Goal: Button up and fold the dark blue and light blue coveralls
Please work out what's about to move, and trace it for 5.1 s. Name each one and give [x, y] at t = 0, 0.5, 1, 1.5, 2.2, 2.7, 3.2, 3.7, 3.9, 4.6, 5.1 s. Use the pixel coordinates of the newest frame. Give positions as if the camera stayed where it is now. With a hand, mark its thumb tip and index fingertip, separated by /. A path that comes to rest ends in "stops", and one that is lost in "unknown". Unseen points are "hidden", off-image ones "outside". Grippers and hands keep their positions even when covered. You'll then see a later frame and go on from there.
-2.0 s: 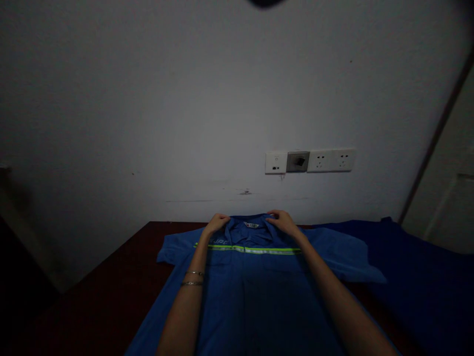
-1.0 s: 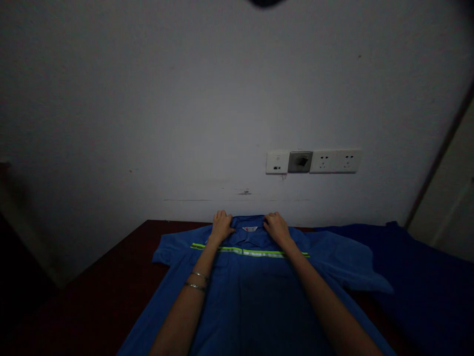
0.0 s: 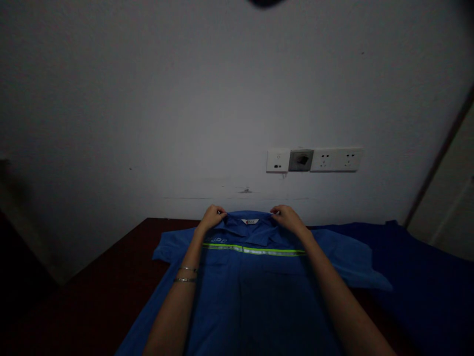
left hand: [226, 214]/[226, 215] [230, 219]/[230, 221] [229, 213]/[230, 216] [229, 213]/[229, 215] [228, 214]/[224, 217] [232, 219]/[226, 223] [224, 220]/[223, 223] [225, 221]/[225, 214] [234, 221]/[226, 222] [227, 209]/[228, 216] [231, 213]/[227, 210]
right hand: [273, 214]/[270, 212] [230, 225]/[229, 229] [229, 234]/[233, 236] [240, 222]/[238, 218] [238, 216]/[237, 215] [237, 216]/[236, 216] [238, 215]/[237, 214] [240, 211]/[239, 210] [240, 210]/[239, 210] [235, 225]/[235, 228] [236, 236]/[239, 229]

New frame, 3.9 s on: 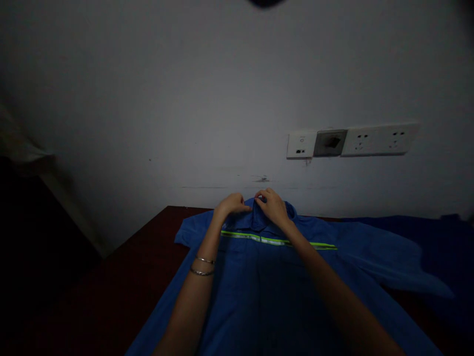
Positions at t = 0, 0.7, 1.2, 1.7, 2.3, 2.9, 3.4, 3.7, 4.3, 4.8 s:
left hand: [251, 210]/[243, 211] [244, 198]/[245, 205] [247, 202]/[243, 199] [277, 215]/[274, 213] [253, 206]/[252, 209] [244, 209]/[245, 210] [248, 200]/[248, 193] [250, 196]/[250, 196] [250, 208]/[247, 207] [257, 213]/[253, 206]
right hand: [258, 199]/[256, 199] [252, 215]/[252, 217] [253, 225]/[256, 218] [294, 202]/[293, 202] [289, 207]/[285, 210] [289, 209]/[284, 208] [292, 199]/[290, 197] [290, 198]/[287, 194] [285, 211]/[288, 210] [274, 216]/[282, 212]

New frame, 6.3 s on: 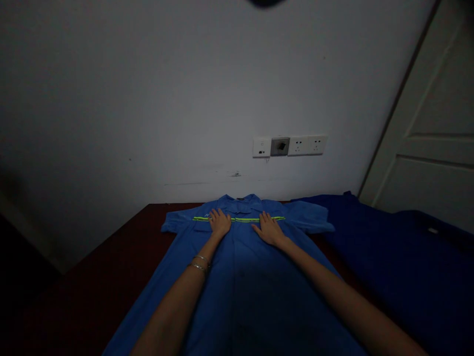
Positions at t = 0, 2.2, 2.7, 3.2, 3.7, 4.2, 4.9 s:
right hand: [253, 225]/[261, 215] [170, 277]/[167, 259] [184, 243]/[181, 234] [208, 212]/[211, 215] [210, 218]/[211, 214] [214, 217]/[213, 212] [214, 213]/[214, 210]

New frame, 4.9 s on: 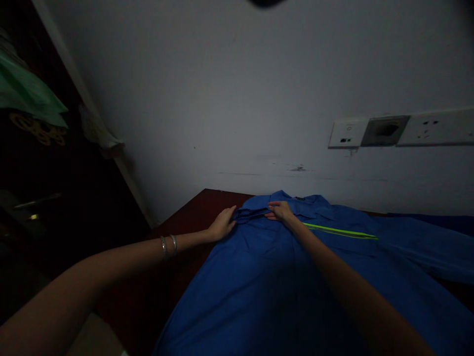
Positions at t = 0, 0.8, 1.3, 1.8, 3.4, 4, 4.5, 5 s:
light blue work shirt with reflective stripe: [298, 273] [299, 273] [296, 268] [292, 261] [292, 264] [297, 269] [293, 263] [293, 260]
left hand: [235, 222]/[239, 210] [235, 224]/[241, 222] [228, 208]/[233, 207] [227, 211]/[226, 211] unknown

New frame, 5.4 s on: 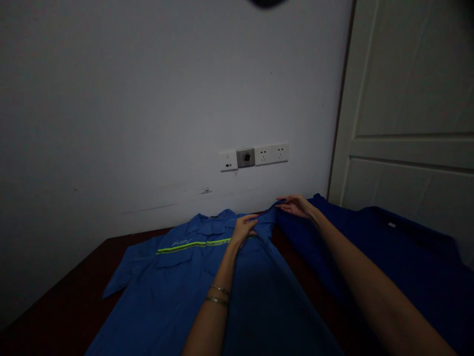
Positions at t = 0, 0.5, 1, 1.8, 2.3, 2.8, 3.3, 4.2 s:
light blue work shirt with reflective stripe: [207, 290] [207, 289] [206, 290] [209, 289] [209, 288] [211, 291] [211, 312] outside
left hand: [257, 221]/[258, 215] [250, 228]/[253, 219] [263, 221]/[263, 227] [284, 236]/[294, 228] [254, 225]/[249, 218] [248, 223]/[242, 216] [240, 254]/[234, 242] outside
right hand: [283, 202]/[277, 201] [272, 199]/[274, 203] [277, 196]/[278, 198] [289, 211]/[289, 206] [290, 212]/[289, 208] [289, 216]/[294, 211] [288, 232]/[285, 221] outside

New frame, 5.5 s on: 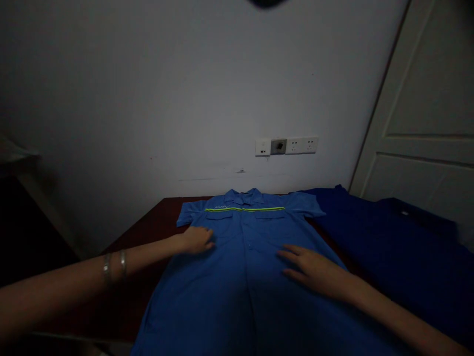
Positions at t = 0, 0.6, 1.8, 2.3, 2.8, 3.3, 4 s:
light blue work shirt with reflective stripe: [245, 256] [246, 247] [244, 242] stops
left hand: [212, 245]/[209, 240] [239, 236]/[244, 229] [218, 212]/[223, 211] [222, 220]/[224, 215] stops

